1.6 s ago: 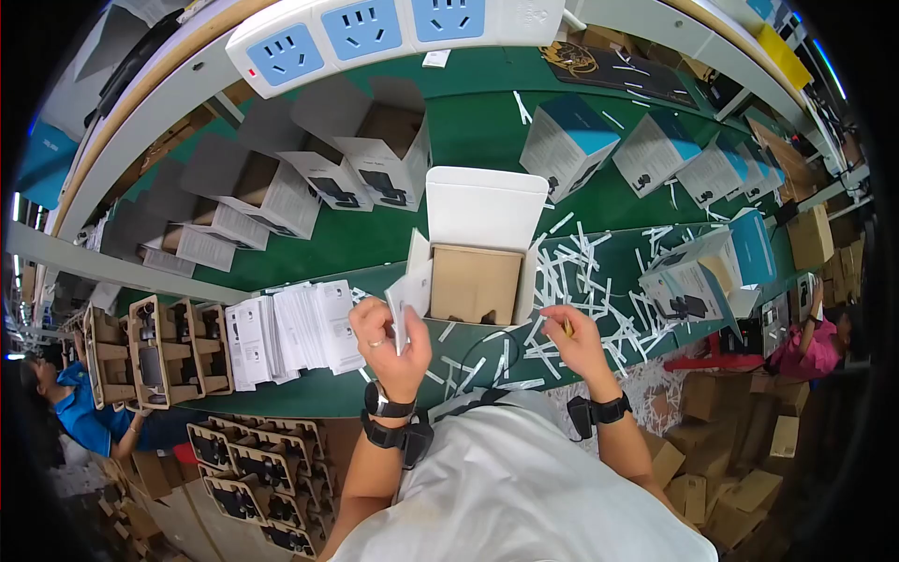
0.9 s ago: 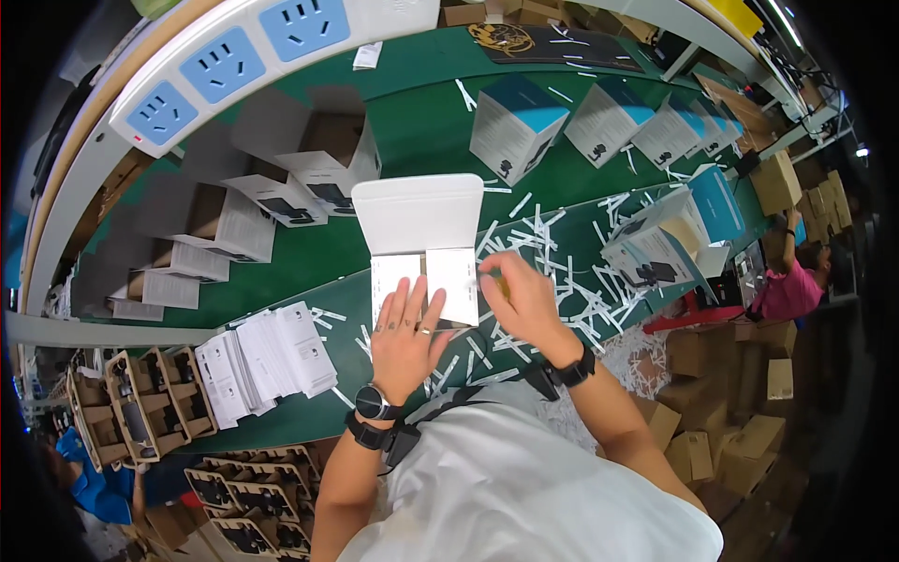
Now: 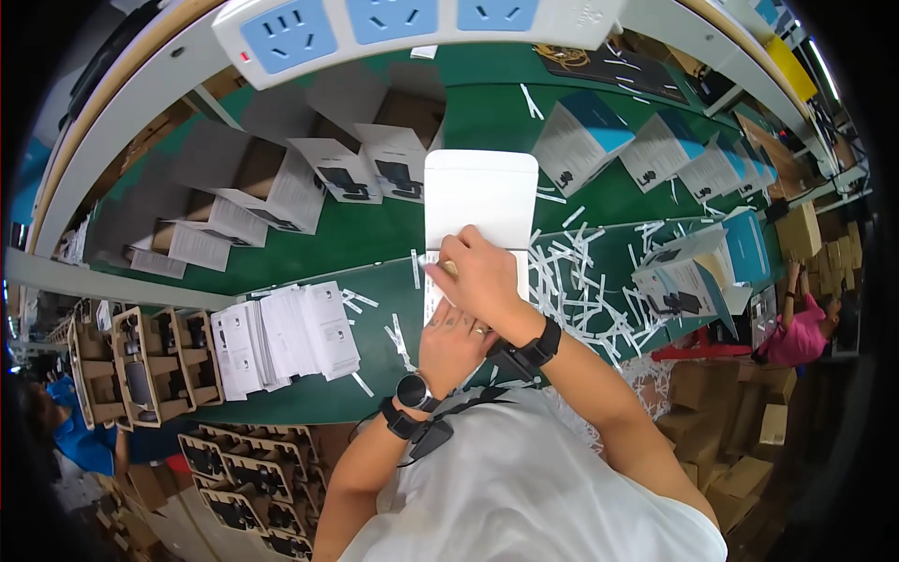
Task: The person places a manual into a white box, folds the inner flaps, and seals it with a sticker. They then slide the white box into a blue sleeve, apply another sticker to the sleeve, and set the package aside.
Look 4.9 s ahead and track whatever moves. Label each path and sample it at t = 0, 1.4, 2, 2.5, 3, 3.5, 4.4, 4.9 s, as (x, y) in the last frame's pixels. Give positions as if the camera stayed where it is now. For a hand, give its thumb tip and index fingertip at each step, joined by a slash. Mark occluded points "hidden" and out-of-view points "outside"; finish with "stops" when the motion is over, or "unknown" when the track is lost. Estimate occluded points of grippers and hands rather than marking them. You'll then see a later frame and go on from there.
white product box with blue lid: (476, 285) (446, 304) (439, 300) (426, 295) (438, 277) (540, 124) (549, 163) (549, 163)
white product box with blue lid: (400, 152) (400, 152) (400, 152) (400, 152) (400, 152) (439, 131) (415, 318) (415, 318)
white folded manual: hidden hidden hidden hidden hidden hidden (247, 343) (365, 325)
small yellow pick tool: (449, 267) (552, 254) (509, 349) (478, 357) (479, 306) (553, 142) (548, 258) (538, 340)
left hand: (492, 332)/(485, 313) (442, 338)/(413, 288) (430, 345)/(425, 310) (436, 341)/(440, 308) (413, 332)/(406, 251) (411, 153)/(418, 142) (261, 349)/(256, 345) (380, 351)/(330, 324)
right hand: (430, 271)/(446, 261) (549, 234)/(524, 251) (484, 344)/(486, 321) (468, 348)/(459, 323) (453, 334)/(451, 273) (521, 154)/(555, 124) (541, 330)/(535, 316) (513, 331)/(505, 311)

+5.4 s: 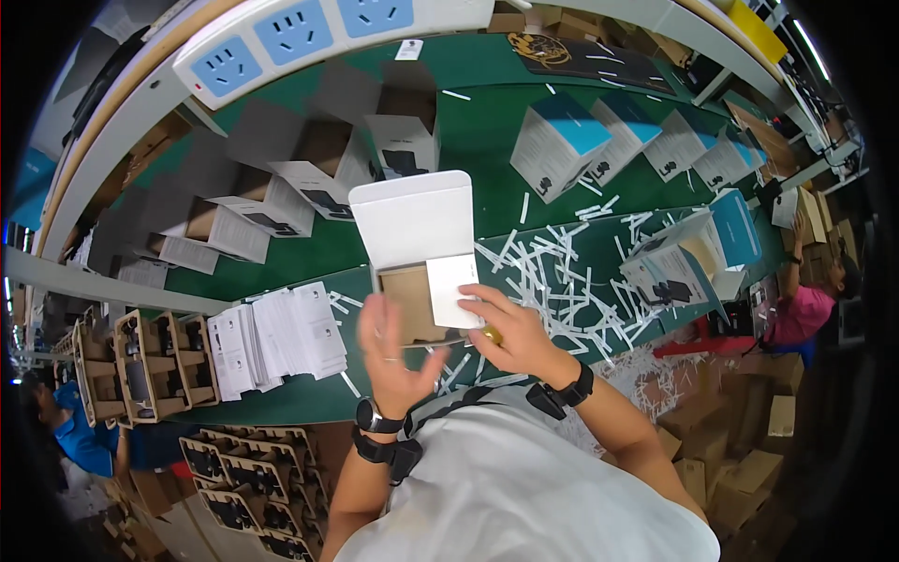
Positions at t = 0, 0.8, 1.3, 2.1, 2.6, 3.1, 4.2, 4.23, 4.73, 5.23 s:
white product box with blue lid: (426, 298) (431, 296) (431, 296) (432, 296) (424, 300) (430, 298) (406, 306) stops
small yellow pick tool: (492, 334) (501, 268) (504, 268) (506, 264) (442, 274) (390, 285) (400, 314) (400, 314) (532, 264) (471, 354)
left hand: (435, 336)/(399, 295) (456, 342)/(458, 304) unknown
right hand: (479, 332)/(466, 310) (480, 263)/(490, 260) (487, 262)/(497, 260) (489, 257)/(498, 256) (421, 277)/(435, 272) (374, 287)/(389, 280) (383, 324)/(396, 313) (383, 323)/(396, 313) (512, 262)/(519, 272) (447, 352)/(445, 327)

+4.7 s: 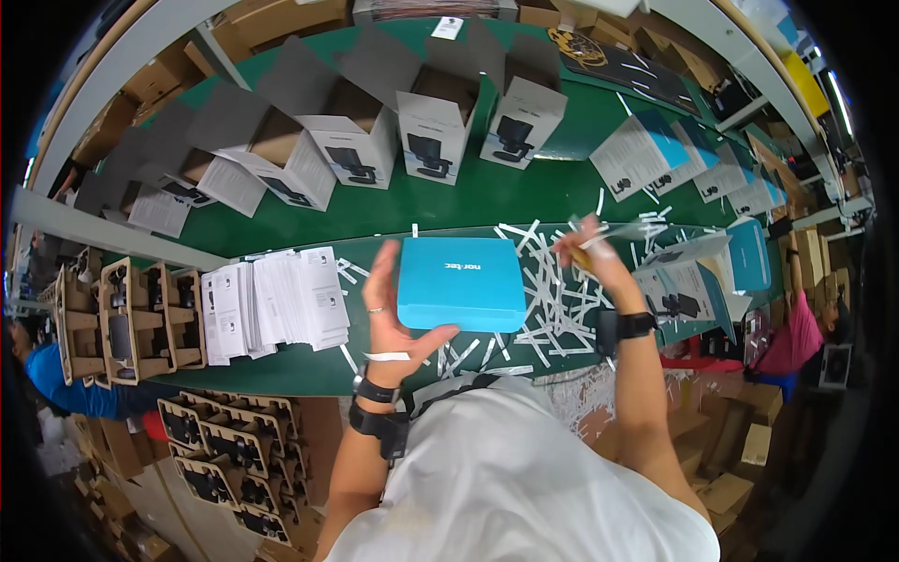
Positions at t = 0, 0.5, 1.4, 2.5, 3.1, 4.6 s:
white product box with blue lid: (461, 284) (449, 286) (459, 275) (631, 148) stops
white product box with blue lid: (523, 119) (523, 119) (523, 119) (519, 237) (445, 264) (456, 261)
white folded manual: hidden hidden hidden (354, 254) (273, 274) hidden
small yellow pick tool: (579, 256) (516, 338) hidden hidden (518, 308) (531, 246)
left hand: (456, 326)/(414, 264) (432, 335)/(429, 292) (443, 323)/(429, 238) (366, 254)/(367, 230) (290, 285)/(282, 288) (460, 314)/(463, 269)
right hand: (562, 250)/(563, 261) (489, 334)/(494, 307) (465, 331)/(462, 263) (532, 261)/(551, 230) (494, 315)/(505, 278) (513, 239)/(522, 234)

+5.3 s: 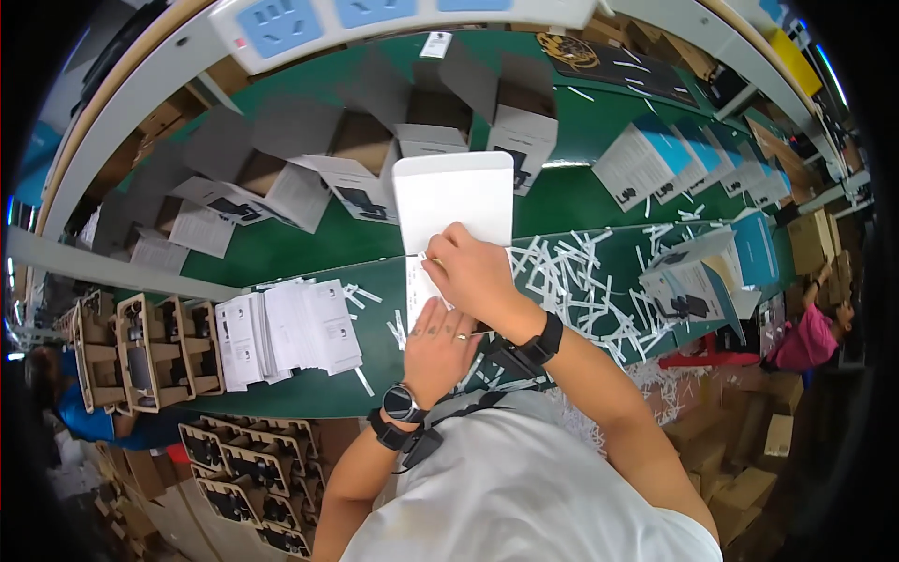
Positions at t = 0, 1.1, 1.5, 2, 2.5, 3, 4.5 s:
white product box with blue lid: (457, 285) (449, 293) (440, 294) (432, 296) (426, 298) (412, 294) (617, 173)
small yellow pick tool: (437, 266) (455, 294) (441, 298) (429, 314) (515, 329) (476, 342) (616, 198)
left hand: (473, 336)/(468, 310) (446, 337)/(443, 309) (439, 341)/(434, 315) (431, 341)/(423, 311) (413, 341)/(406, 320) (404, 347)/(403, 309) (513, 261)/(534, 238)
right hand: (426, 267)/(436, 258) (435, 308)/(443, 296) (424, 307)/(431, 298) (416, 324)/(423, 310) (489, 329)/(495, 289) (471, 336)/(461, 311) (596, 176)/(634, 181)

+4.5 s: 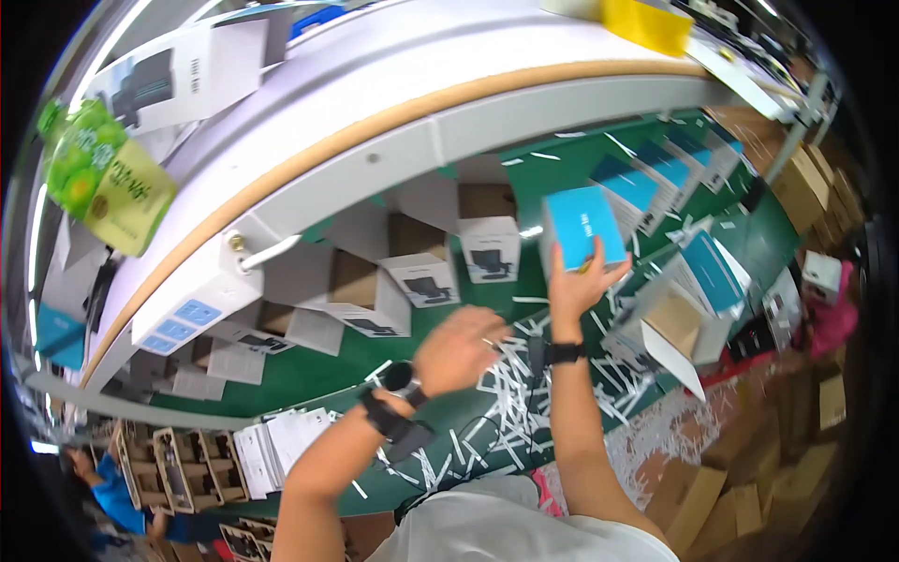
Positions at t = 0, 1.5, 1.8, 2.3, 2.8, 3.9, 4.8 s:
white product box with blue lid: (582, 236) (602, 214) stops
bunch of three open white boxes: (421, 267) (439, 254) (415, 195) (409, 169) (369, 203) stops
white folded manual: hidden hidden hidden hidden hidden (295, 441) (329, 435)
small yellow pick tool: (584, 264) (533, 255) (503, 177) (476, 153) hidden (480, 430) (485, 416)
left hand: (491, 361)/(505, 335) (399, 302)/(393, 298) (383, 237)/(374, 230) (380, 197)/(373, 193) (369, 362)/(341, 349) (300, 435)/(291, 440) (342, 451)/(308, 438)
right hand: (558, 249)/(599, 239) (533, 222)/(511, 236) (498, 156)/(490, 168) (474, 136)/(471, 146) (419, 235)/(416, 245) (459, 435)/(461, 428) (459, 424)/(455, 406)

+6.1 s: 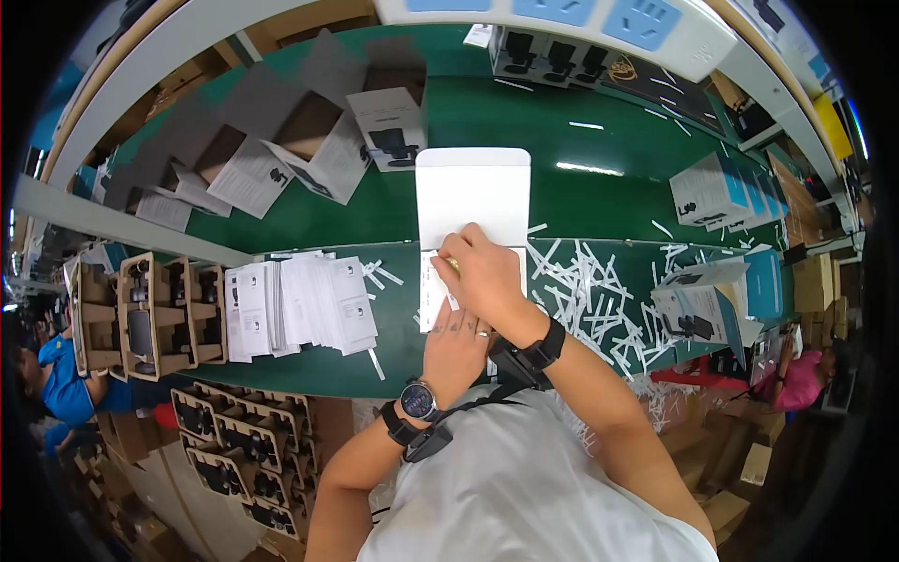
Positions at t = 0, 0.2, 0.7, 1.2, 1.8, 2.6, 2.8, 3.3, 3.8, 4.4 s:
white product box with blue lid: (472, 287) (470, 287) (467, 285) (462, 300) (455, 293) (446, 290) (442, 289) (437, 284) (449, 281) (509, 222)
small yellow pick tool: (452, 263) (446, 264) (554, 212) (463, 304) (458, 319) (520, 330) (517, 326) (503, 336) (511, 310) (571, 232)
left hand: (492, 331)/(486, 311) (489, 332)/(485, 309) (488, 338)/(487, 289) (459, 342)/(450, 316) (458, 343)/(439, 300) (400, 313)/(406, 300) (411, 334)/(415, 302) (407, 340)/(412, 306) (457, 326)/(457, 294) (371, 269)/(379, 239)
right hand: (438, 261)/(448, 257) (427, 266)/(442, 259) (578, 174)/(545, 185) (435, 314)/(450, 302) (448, 329)/(456, 308) (488, 336)/(492, 297) (486, 340)/(490, 300) (485, 332)/(482, 307) (482, 325)/(483, 278) (529, 254)/(545, 205)

